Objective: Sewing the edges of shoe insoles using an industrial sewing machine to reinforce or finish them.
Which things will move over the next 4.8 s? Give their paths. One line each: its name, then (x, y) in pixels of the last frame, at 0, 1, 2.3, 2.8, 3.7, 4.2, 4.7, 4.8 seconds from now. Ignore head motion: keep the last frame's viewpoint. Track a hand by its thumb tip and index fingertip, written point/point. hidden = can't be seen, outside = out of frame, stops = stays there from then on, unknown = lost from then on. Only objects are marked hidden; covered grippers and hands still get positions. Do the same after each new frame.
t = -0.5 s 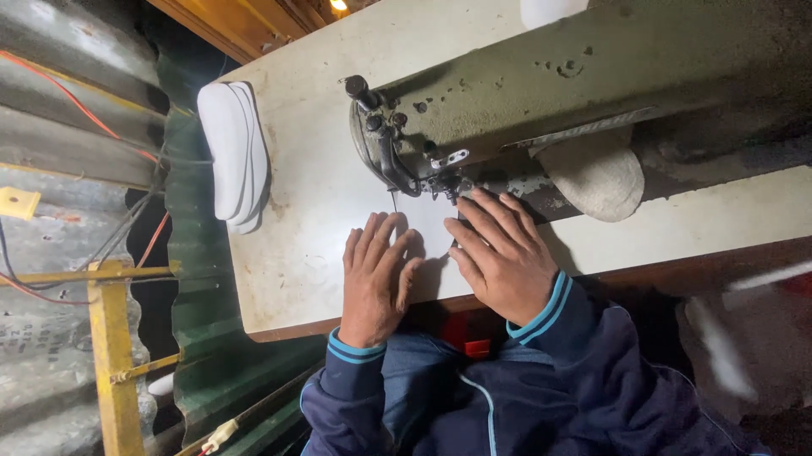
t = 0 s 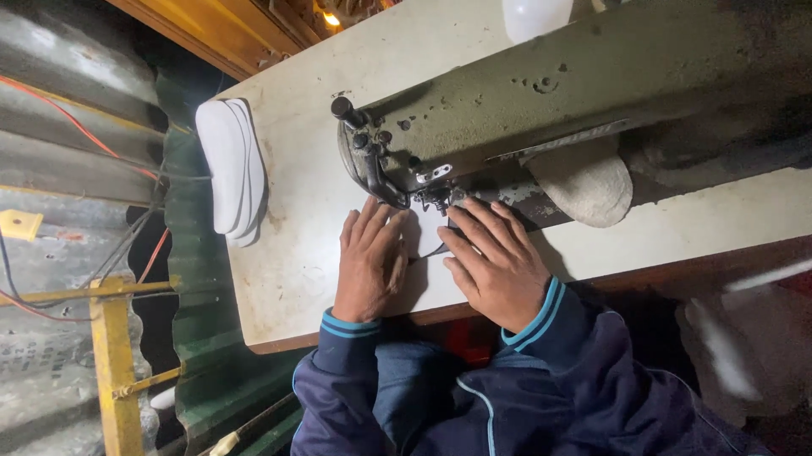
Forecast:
white shoe insole: (422, 225) (414, 207) (421, 230) (429, 239) (431, 241) (428, 232) (417, 228) (414, 225)
left hand: (402, 247)/(405, 215) (406, 226)/(408, 205) (489, 301)/(464, 250) (501, 314)/(478, 272) (443, 297)/(437, 268) (430, 283)/(426, 257) (413, 266)/(407, 243) (413, 265)/(404, 240)
right hand: (444, 258)/(438, 231) (442, 259)/(440, 229) (470, 252)/(448, 226) (478, 246)/(454, 224) (630, 344)/(636, 367) (721, 327)/(759, 314) (728, 337)/(771, 315) (727, 336)/(775, 315)

